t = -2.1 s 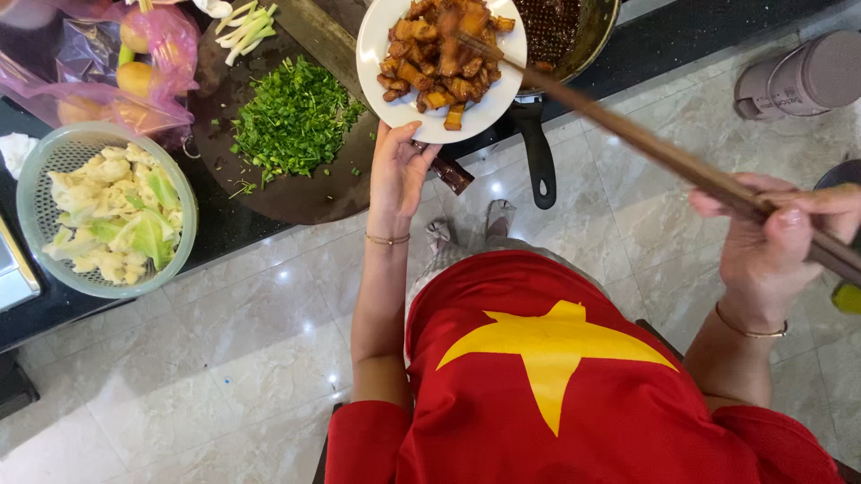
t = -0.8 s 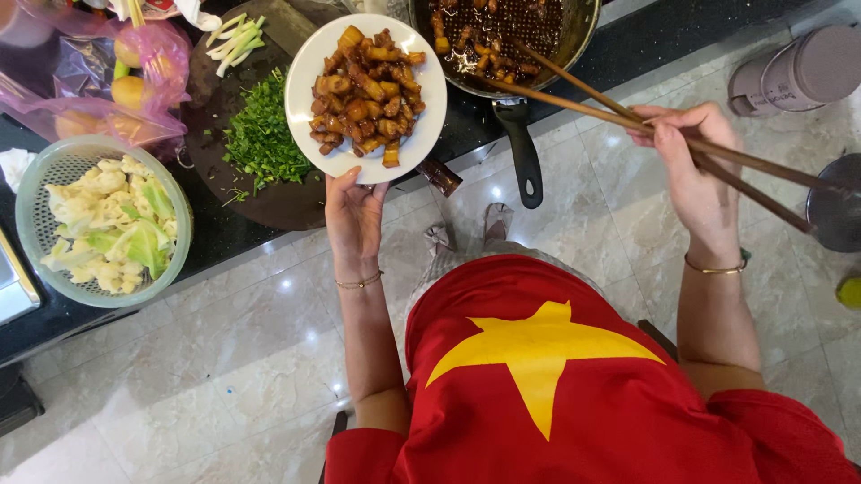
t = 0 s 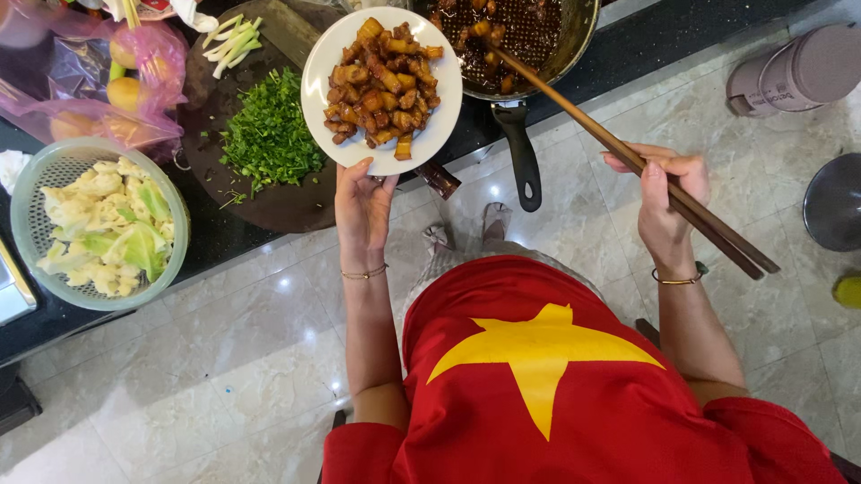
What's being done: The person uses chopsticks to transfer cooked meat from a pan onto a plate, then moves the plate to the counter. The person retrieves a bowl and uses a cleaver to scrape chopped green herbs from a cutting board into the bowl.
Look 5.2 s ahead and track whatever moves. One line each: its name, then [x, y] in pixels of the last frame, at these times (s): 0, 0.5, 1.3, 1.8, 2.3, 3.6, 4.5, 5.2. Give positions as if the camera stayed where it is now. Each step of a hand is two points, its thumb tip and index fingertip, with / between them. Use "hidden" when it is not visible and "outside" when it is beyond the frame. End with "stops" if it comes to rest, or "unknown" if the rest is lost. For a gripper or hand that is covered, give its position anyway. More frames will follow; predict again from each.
white plate of cooked meat: [382, 91] [387, 87] [450, 73] [463, 77] [469, 80] [401, 94] [406, 83] [395, 81]
pair of long wooden chopsticks: [630, 156] [643, 150] [633, 129] [639, 99] [642, 80] [639, 54] [630, 77] [603, 107]
left hand: [365, 163]/[353, 131] [370, 156]/[359, 124] [421, 141]/[410, 106] [430, 144]/[420, 109] [433, 145]/[425, 109] [394, 173]/[374, 140] [390, 159]/[375, 124] [360, 150]/[356, 114]
right hand: [651, 163]/[657, 168] [667, 163]/[674, 169] [727, 154]/[744, 148] [743, 105]/[740, 105] [857, 99]/[784, 107] [642, 48]/[643, 44] [636, 90]/[635, 85] [612, 103]/[605, 97]

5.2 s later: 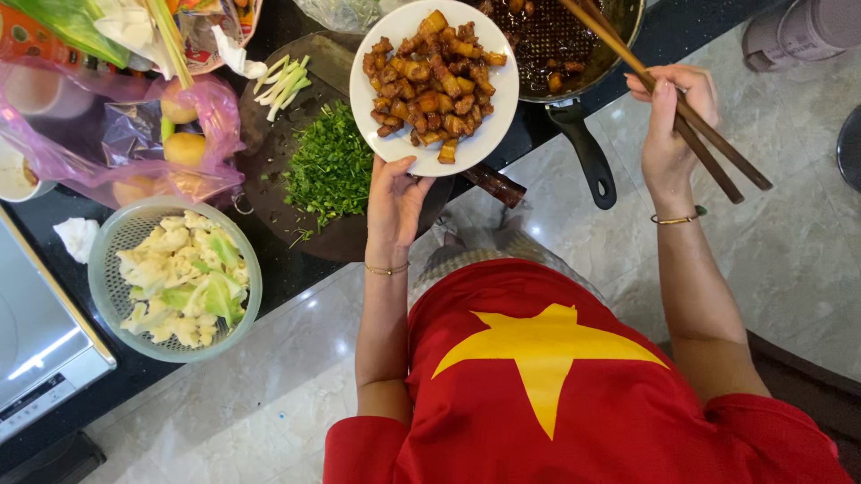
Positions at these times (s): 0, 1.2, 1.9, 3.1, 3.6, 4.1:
white plate of cooked meat: [435, 89] [442, 78] [442, 79] [464, 73] [461, 71] [427, 77]
pair of long wooden chopsticks: [655, 87] [660, 82] [662, 83] [663, 195] [660, 194] [722, 111]
left hand: [407, 162]/[397, 126] [420, 153]/[405, 118] [418, 153]/[409, 122] [436, 144]/[426, 111] [433, 142]/[425, 111] [410, 153]/[395, 122]
right hand: [666, 83]/[656, 77] [674, 76]/[660, 69] [684, 80]/[673, 76] [749, 257]/[721, 237] [741, 236]/[728, 222] [791, 156]/[764, 147]

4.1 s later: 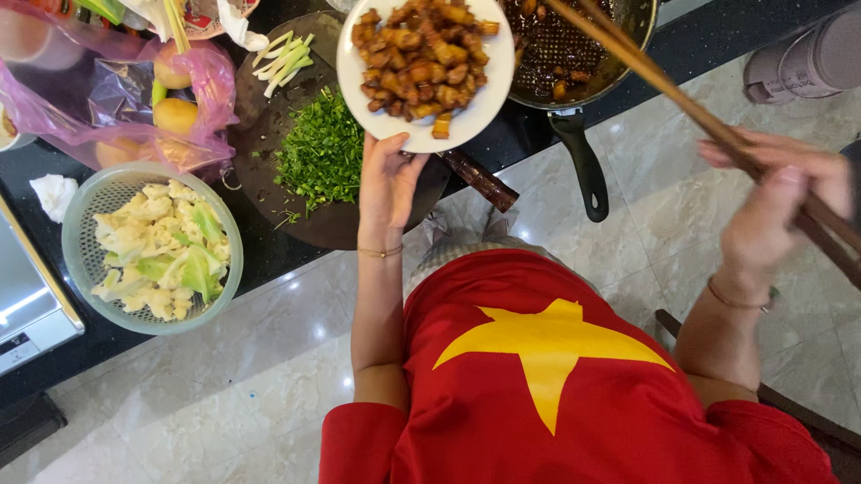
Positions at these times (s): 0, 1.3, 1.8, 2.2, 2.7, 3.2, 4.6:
white plate of cooked meat: [425, 65] [403, 70] [401, 71] [400, 72] [413, 75] [417, 75] [467, 74]
pair of long wooden chopsticks: [713, 128] [627, 124] [618, 121] [639, 109] [658, 96] [666, 82] [668, 115]
left hand: [401, 140]/[389, 108] [382, 147]/[369, 111] [381, 149]/[366, 113] [381, 150]/[365, 114] [389, 152]/[374, 114] [393, 150]/[381, 116] [430, 149]/[422, 109]
right hand: [776, 179]/[751, 168] [638, 125]/[631, 124] [640, 131]/[634, 129] [667, 124]/[662, 120] [664, 94]/[662, 101] [669, 81]/[662, 81] [835, 174]/[762, 143]

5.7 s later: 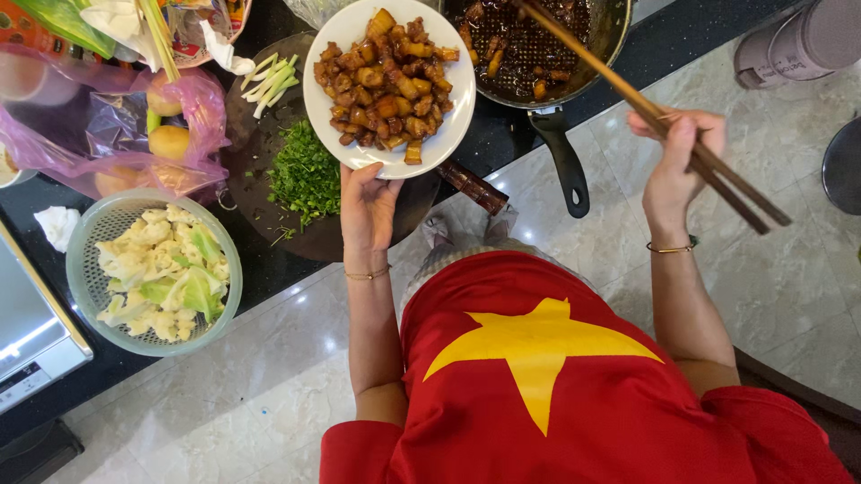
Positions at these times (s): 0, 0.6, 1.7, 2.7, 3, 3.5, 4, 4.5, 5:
white plate of cooked meat: [389, 89] [426, 72] [398, 82] [392, 88] [392, 87] [384, 92] [388, 88] [400, 83] [436, 71]
pair of long wooden chopsticks: [648, 112] [709, 107] [661, 106] [620, 117] [595, 131] [620, 115] [613, 99] [635, 101] [642, 130]
left hand: [373, 168]/[358, 133] [401, 148]/[389, 112] [381, 163]/[365, 128] [375, 167]/[360, 132] [373, 167]/[360, 132] [369, 171]/[353, 136] [371, 168]/[356, 134] [383, 162]/[369, 127] [408, 147]/[399, 113]
right hand: [684, 120]/[678, 119] [806, 166]/[779, 169] [702, 112]/[692, 116] [642, 129]/[637, 128] [607, 148]/[609, 147] [656, 128]/[650, 125] [646, 104]/[633, 105] [674, 102]/[665, 104] [775, 156]/[751, 168]

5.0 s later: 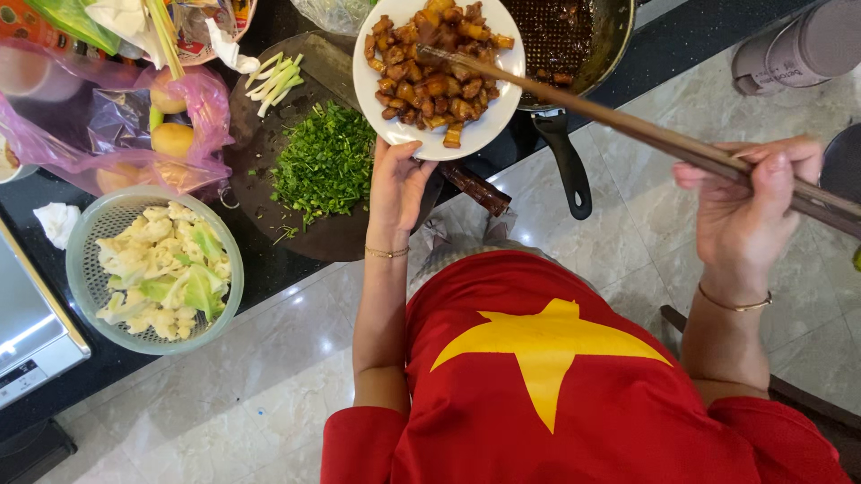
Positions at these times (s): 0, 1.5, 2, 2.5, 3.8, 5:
white plate of cooked meat: [439, 73] [407, 81] [418, 83] [435, 76] [368, 97] [435, 78]
pair of long wooden chopsticks: [643, 132] [649, 155] [697, 146] [643, 172] [609, 172] [642, 165]
left hand: [410, 147]/[401, 114] [386, 161]/[372, 126] [395, 157]/[383, 122] [408, 148]/[398, 114] [357, 174]/[340, 141] [407, 149]/[397, 113]
right hand: [774, 159]/[750, 170] [672, 171]/[670, 170] [741, 159]/[729, 162] [760, 224]/[756, 216] [620, 179]/[619, 178] [763, 222]/[754, 207]

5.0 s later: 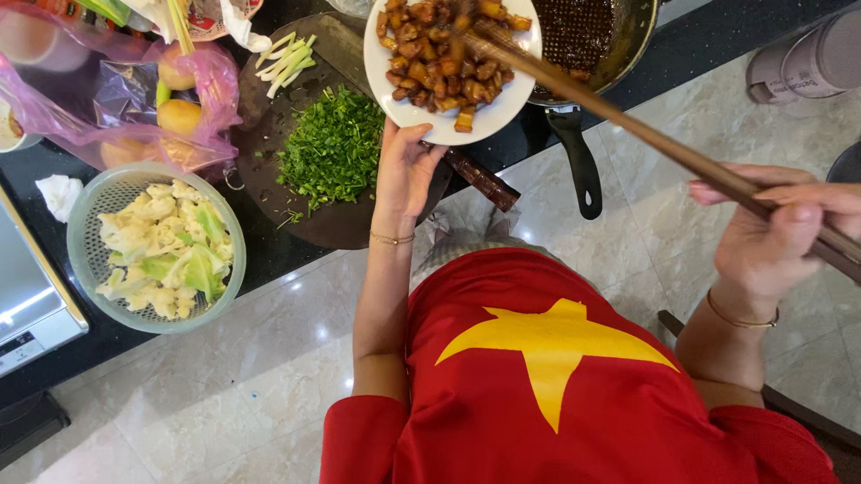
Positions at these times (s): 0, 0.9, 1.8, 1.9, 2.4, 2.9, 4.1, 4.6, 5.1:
white plate of cooked meat: [453, 56] [440, 66] [382, 71] [382, 71] [406, 69] [446, 62] [376, 71] [389, 67] [393, 63]
pair of long wooden chopsticks: [666, 148] [703, 121] [626, 142] [618, 143] [642, 104] [685, 126] [627, 114] [603, 128] [571, 132]
left hand: [422, 129]/[412, 92] [411, 138]/[401, 105] [368, 152]/[349, 116] [369, 149]/[351, 115] [389, 147]/[372, 111] [416, 136]/[405, 99] [362, 151]/[346, 116] [373, 146]/[355, 110] [375, 141]/[358, 105]
right hand: [791, 208]/[780, 193] [801, 179]/[778, 175] [650, 143]/[642, 141] [639, 142]/[633, 142] [705, 120]/[691, 120] [835, 182]/[802, 168] [649, 119]/[645, 121] [616, 142]/[613, 143] [581, 173]/[591, 169]

